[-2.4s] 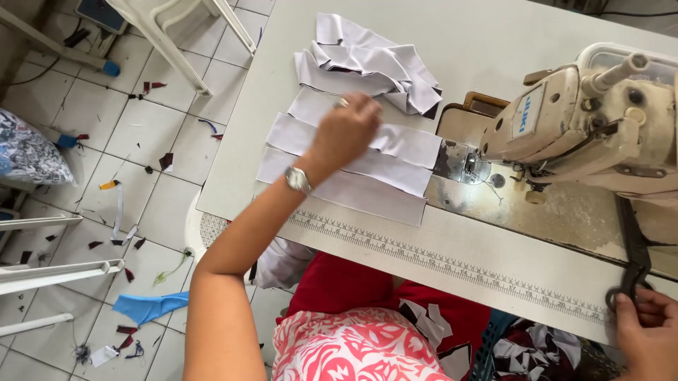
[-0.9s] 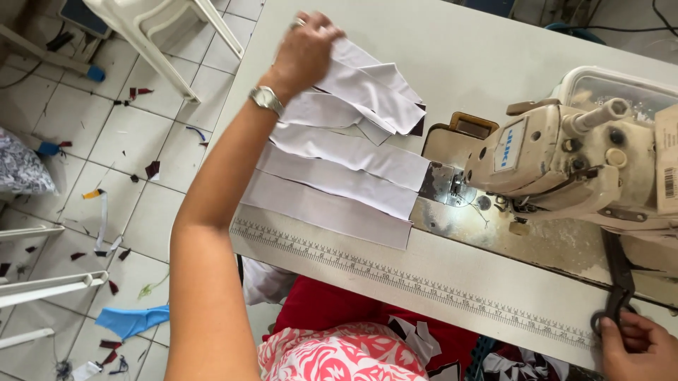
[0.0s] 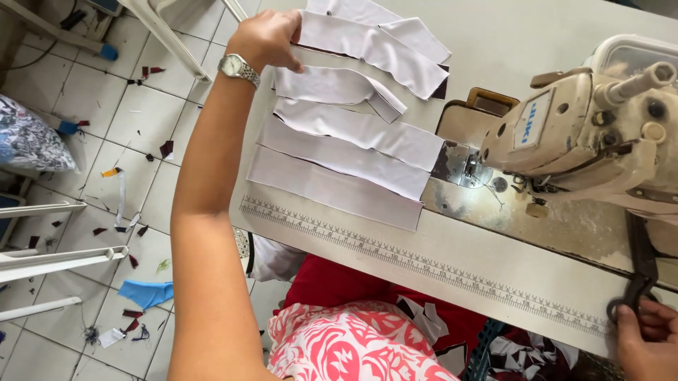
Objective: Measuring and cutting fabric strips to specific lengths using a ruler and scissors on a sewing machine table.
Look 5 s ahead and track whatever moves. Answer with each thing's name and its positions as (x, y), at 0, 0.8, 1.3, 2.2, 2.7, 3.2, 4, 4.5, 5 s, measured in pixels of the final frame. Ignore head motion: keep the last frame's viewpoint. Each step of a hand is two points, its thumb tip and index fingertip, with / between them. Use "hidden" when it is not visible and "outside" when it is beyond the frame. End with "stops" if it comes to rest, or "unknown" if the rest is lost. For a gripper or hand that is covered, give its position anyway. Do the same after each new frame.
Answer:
red-and-black patterned strip with white back: hidden hidden hidden hidden hidden hidden outside (426, 346) (311, 271)
folded white fabric strip: (334, 192) (334, 192) (334, 192) (370, 154) (368, 135) (350, 123) stops
folded white fabric strip: (341, 159) (341, 159) (341, 159) (328, 110) hidden hidden (360, 91) stops
folded white fabric strip: (358, 130) (358, 130) (358, 130) (369, 99) hidden hidden hidden (368, 77) (368, 77)
folded white fabric strip: (339, 87) (339, 87) (329, 77) (361, 64) hidden hidden hidden (361, 54) (361, 54)
folded white fabric strip: (371, 48) (374, 28) stops
left hand: (301, 73)/(290, 42) (416, 37)/(413, 25) (409, 105)/(406, 94) (398, 125)/(405, 98) (383, 100)/(365, 94) unknown
right hand: (624, 306)/(642, 303) (624, 302)/(646, 301) (622, 301)/(639, 299) (625, 294)/(638, 288) outside (530, 374)/outside outside (436, 364)/(430, 329) outside

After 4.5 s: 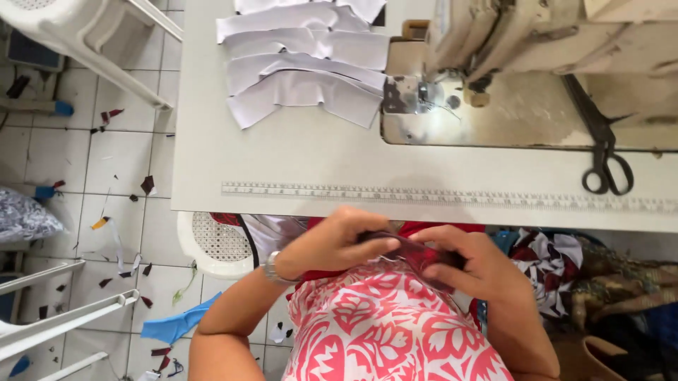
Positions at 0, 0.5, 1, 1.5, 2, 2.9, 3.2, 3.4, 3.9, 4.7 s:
red-and-black patterned strip with white back: (413, 252) (293, 216) (315, 176) (304, 171) (381, 176) (389, 171) (386, 173) (386, 173) (387, 174) (357, 174)
left hand: (394, 242)/(385, 249) (104, 177)/(101, 178) (111, 180)/(108, 185) (137, 131)/(130, 120) (352, 163)/(340, 140) (290, 169)/(284, 171) (282, 169)/(280, 166) (286, 168)/(279, 172) (276, 173)/(275, 178) (256, 170)/(222, 169)
right hand: (428, 268)/(416, 240) (524, 293)/(495, 272) (521, 180)/(526, 186) (489, 165)/(502, 157) (425, 191)/(420, 164) (485, 174)/(486, 149) (490, 172)/(496, 157) (481, 178)/(499, 172) (498, 177)/(498, 177) (460, 178)/(466, 177)

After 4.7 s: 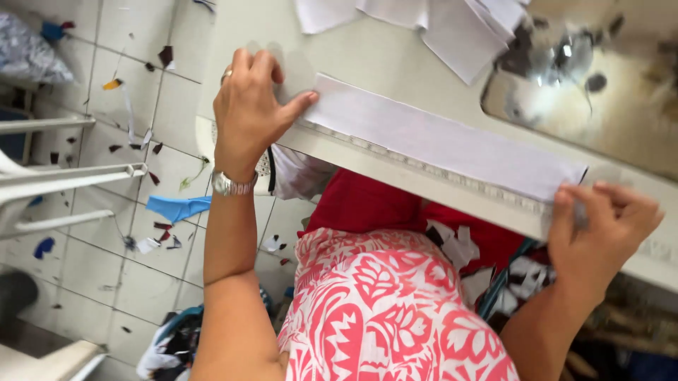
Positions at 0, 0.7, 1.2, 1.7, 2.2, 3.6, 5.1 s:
black tailor's scissors: outside outside outside outside (591, 282) (488, 207) (562, 174)
red-and-black patterned strip with white back: (440, 141) (402, 114) (405, 118) (386, 103) (387, 114) (390, 111) (360, 99)
left hand: (316, 94)/(275, 81) (282, 71)/(240, 56) (282, 31)/(257, 46) (466, 120)/(464, 116) (462, 132)/(471, 122) (464, 138)/(481, 116) (462, 125)/(482, 75)
right hand: (564, 186)/(570, 187) (529, 179)/(542, 164) unknown

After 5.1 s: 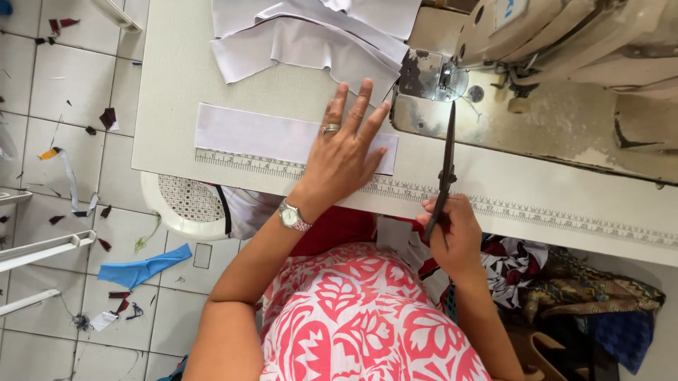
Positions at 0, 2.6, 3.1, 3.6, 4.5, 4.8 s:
black tailor's scissors: (446, 175) (629, 173) stops
red-and-black patterned strip with white back: (291, 138) hidden hidden hidden (251, 28) (251, 28)
red-and-black patterned strip with white back: hidden hidden hidden (632, 369) (367, 222) (290, 248)
right hand: (420, 213)/(428, 210) (589, 303)/(586, 301) (500, 286)/(504, 289) outside (398, 311)/(404, 234) (433, 304)/(424, 284)

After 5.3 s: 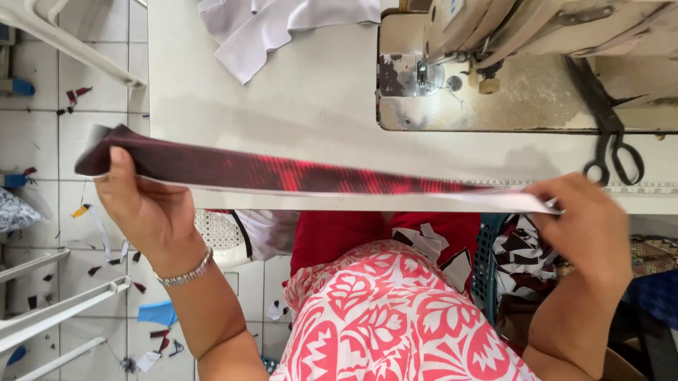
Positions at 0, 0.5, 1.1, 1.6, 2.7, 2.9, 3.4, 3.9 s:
red-and-black patterned strip with white back: (312, 177) (339, 190) (290, 174) (311, 170) (386, 162) (416, 169) (395, 165) (388, 159)
left hand: (119, 153)/(121, 140) (64, 165)/(73, 158) (54, 144)/(57, 141) (45, 153)/(50, 141) (450, 179)/(459, 151) (350, 136)/(347, 118) (291, 158)/(276, 148) (273, 156)/(277, 148)
right hand: (545, 211)/(531, 189) (589, 200)/(569, 192) (595, 181)/(610, 146) (549, 167)/(547, 162) (465, 164)/(479, 133) (474, 158)/(476, 144) (486, 155)/(479, 143) (490, 152)/(492, 144)

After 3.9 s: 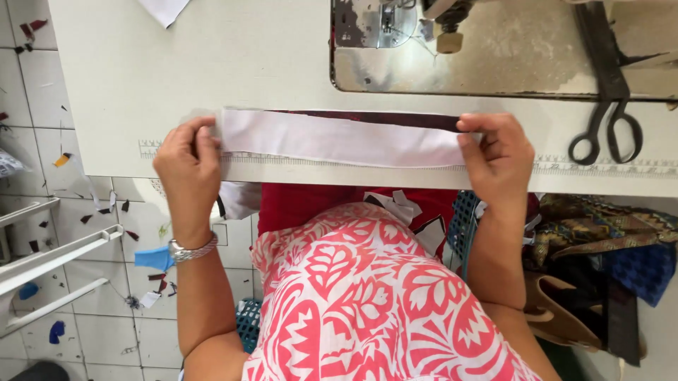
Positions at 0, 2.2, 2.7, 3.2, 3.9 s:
black tailor's scissors: (610, 83) hidden (606, 139) (387, 210) (359, 182)
red-and-black patterned strip with white back: (341, 138) (268, 128) (269, 134) (255, 130) (255, 129)
left hand: (207, 133)/(214, 122) (149, 118)/(91, 89) (258, 126)/(248, 113) (318, 124)/(330, 105) (327, 125)/(334, 104)

